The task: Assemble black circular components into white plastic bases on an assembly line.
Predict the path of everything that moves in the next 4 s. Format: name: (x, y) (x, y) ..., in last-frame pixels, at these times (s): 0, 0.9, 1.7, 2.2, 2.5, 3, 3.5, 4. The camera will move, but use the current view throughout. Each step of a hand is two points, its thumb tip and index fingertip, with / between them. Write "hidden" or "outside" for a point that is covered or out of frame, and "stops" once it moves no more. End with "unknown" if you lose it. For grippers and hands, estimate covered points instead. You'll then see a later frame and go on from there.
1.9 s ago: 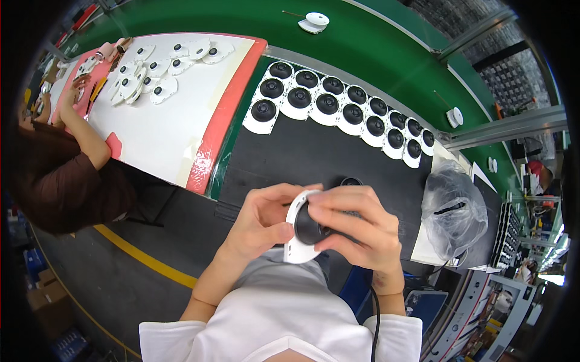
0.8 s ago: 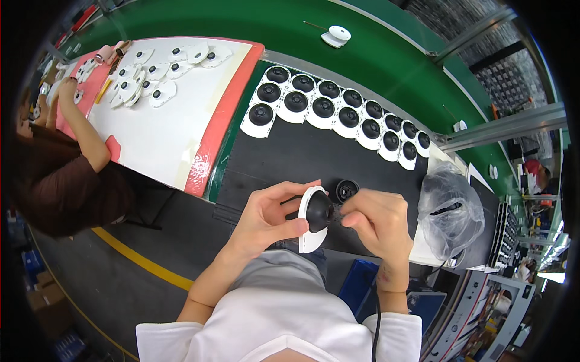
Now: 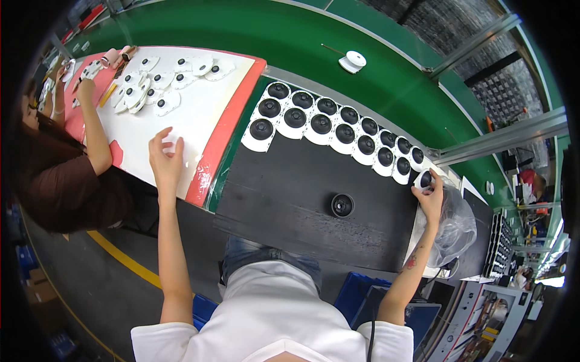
white plastic base: (424, 183) (411, 178) stops
black dome cover: (426, 180) (412, 173) stops
white plastic base: (167, 103) (159, 103) (314, 221) (314, 233) (309, 236) (305, 244) (308, 240) (297, 260)
black dome cover: (342, 205) (342, 205) (320, 213) (321, 233) (318, 235) (317, 241) (319, 237) (311, 254)
left hand: (179, 139)/(170, 127) (167, 101)/(141, 106) (304, 230)/(317, 189) (304, 244)/(320, 197) (297, 249)/(319, 201) (292, 249)/(322, 213) (296, 251)/(321, 204) (286, 240)/(321, 237)
right hand: (415, 188)/(432, 169) (346, 214)/(357, 180) (310, 235)/(324, 197) (317, 258)/(317, 215) (314, 257)/(323, 218) (316, 260)/(315, 225) (313, 264)/(320, 217) (318, 279)/(309, 242)

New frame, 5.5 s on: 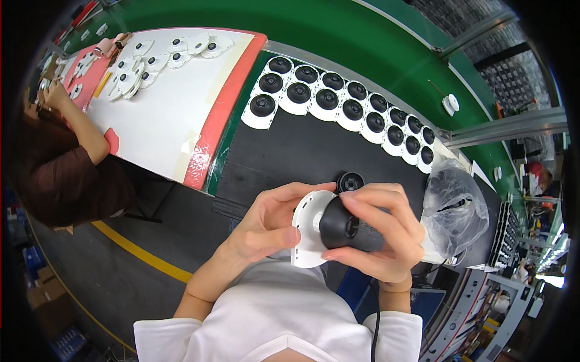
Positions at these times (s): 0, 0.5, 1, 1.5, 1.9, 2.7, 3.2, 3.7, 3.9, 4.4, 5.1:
white plastic base: (310, 230) (308, 237) (297, 259) (310, 224) (311, 213) (290, 185) (290, 124) stops
black dome cover: (339, 223) (324, 231) (316, 255) (317, 213) (321, 204) (296, 176) (292, 118) stops
white plastic base: hidden hidden hidden hidden hidden hidden hidden (121, 84) (124, 78) (131, 67) (180, 101)
pile of white plastic bases: (126, 80) (126, 80) (126, 80) (126, 80) (126, 80) (126, 80) (126, 80) (126, 80) (126, 80) (138, 84) (183, 123)
left hand: (294, 238)/(328, 187) (295, 242)/(327, 193) (293, 228)/(336, 231) (295, 231)/(320, 179) (311, 224)/(321, 171) (284, 178)/(292, 153) (266, 121)/(250, 88) (196, 78)/(174, 65) (135, 60)/(116, 60) (140, 67)/(131, 62) (197, 104)/(179, 90)
right hand: (325, 251)/(345, 200) (317, 258)/(322, 212) (321, 284)/(315, 249) (337, 229)/(334, 198) (318, 229)/(334, 209) (296, 215)/(295, 155) (290, 142)/(300, 105) (316, 152)/(328, 118) (342, 175)/(352, 145) (370, 213)/(381, 195) (342, 197)/(356, 172)

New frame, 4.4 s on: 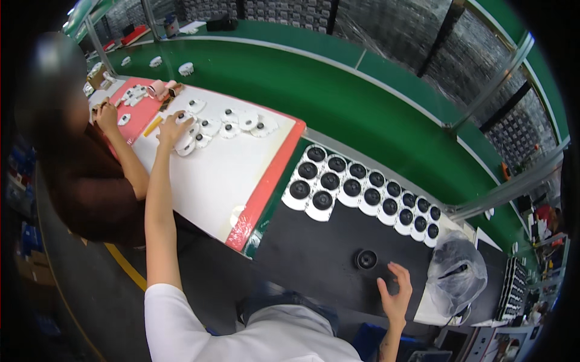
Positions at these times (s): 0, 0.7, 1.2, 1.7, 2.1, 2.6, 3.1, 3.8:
white plastic base: (183, 119) (232, 169) (242, 176) (325, 247) (335, 268) (332, 274) (319, 296) (316, 304)
black dome cover: (366, 260) (363, 258) (372, 252) (345, 256) (349, 261) (343, 266) (335, 289) (333, 301)
white plastic base: hidden (243, 214) (249, 223) stops
pile of white plastic bases: (188, 137) (231, 187) (235, 184) stops
left hand: (191, 120)/(182, 112) (244, 173)/(228, 156) (249, 176)/(241, 154) (327, 254)/(327, 220) (324, 261)/(341, 239) (320, 266)/(341, 248) (315, 269)/(342, 276) (316, 275)/(343, 292)
right hand: (380, 280)/(390, 265) (358, 267)/(371, 246) (366, 258)/(376, 237) (339, 271)/(356, 242) (343, 278)/(356, 246) (338, 290)/(346, 256) (336, 313)/(333, 283) (347, 317)/(332, 296)

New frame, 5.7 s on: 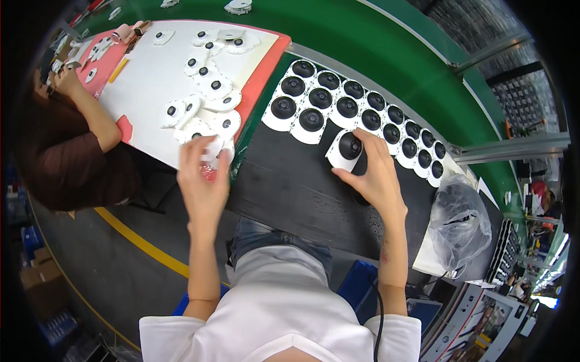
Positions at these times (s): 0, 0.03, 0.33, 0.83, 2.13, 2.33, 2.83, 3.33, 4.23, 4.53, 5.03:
white plastic base: (344, 151) (345, 150) (335, 134) stops
black dome cover: (350, 146) (350, 143) (337, 129) stops
white plastic base: (196, 135) (196, 135) (198, 142) (185, 140) (325, 232) (315, 249) (325, 229) (328, 226) (362, 146) stops
black dome cover: (362, 194) (362, 194) (362, 194) (362, 192) (340, 226) (333, 242) (335, 218) (337, 218) (364, 139) stops
white plastic base: (224, 153) (224, 153) (224, 153) (224, 153) (224, 153) (224, 153) (224, 153) (224, 153) (224, 153) (217, 157) (303, 197)
black dome cover: hidden hidden hidden hidden (361, 192) (361, 192) (361, 192) (361, 192) (361, 192) (361, 192) (327, 202)
left hand: (228, 159)/(222, 140) (207, 152)/(200, 135) (203, 157)/(192, 125) (191, 146)/(178, 120) (310, 240)/(328, 184) (292, 230)/(334, 212) (312, 235)/(326, 189) (320, 236)/(329, 185) (194, 177)/(203, 157) (201, 168)/(204, 156) (290, 183)/(282, 185)
right hand: (339, 175)/(355, 135) (342, 166)/(358, 130) (335, 153)/(347, 118) (355, 207)/(362, 179) (327, 249)/(337, 208) (321, 273)/(326, 232) (336, 239)/(344, 207) (331, 241)/(343, 209) (356, 158)/(375, 130) (355, 201)/(366, 171) (313, 219)/(332, 173)

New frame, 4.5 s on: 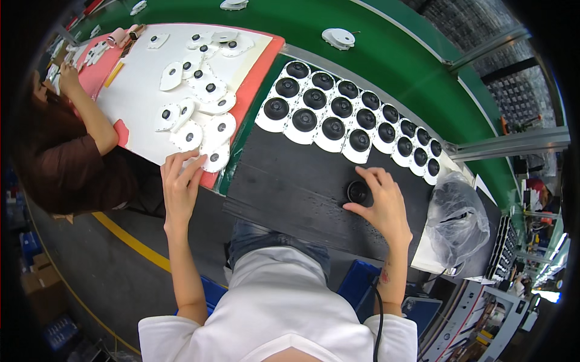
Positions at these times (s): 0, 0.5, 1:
white plastic base: (215, 157) (300, 196) (327, 216)
black dome cover: (357, 192) (324, 201) (329, 204)
left hand: (199, 169)/(202, 157) (287, 183)/(280, 185) (299, 198)/(296, 198)
right hand: (352, 202)/(363, 171) (310, 219)/(329, 173) (321, 223)/(340, 183)

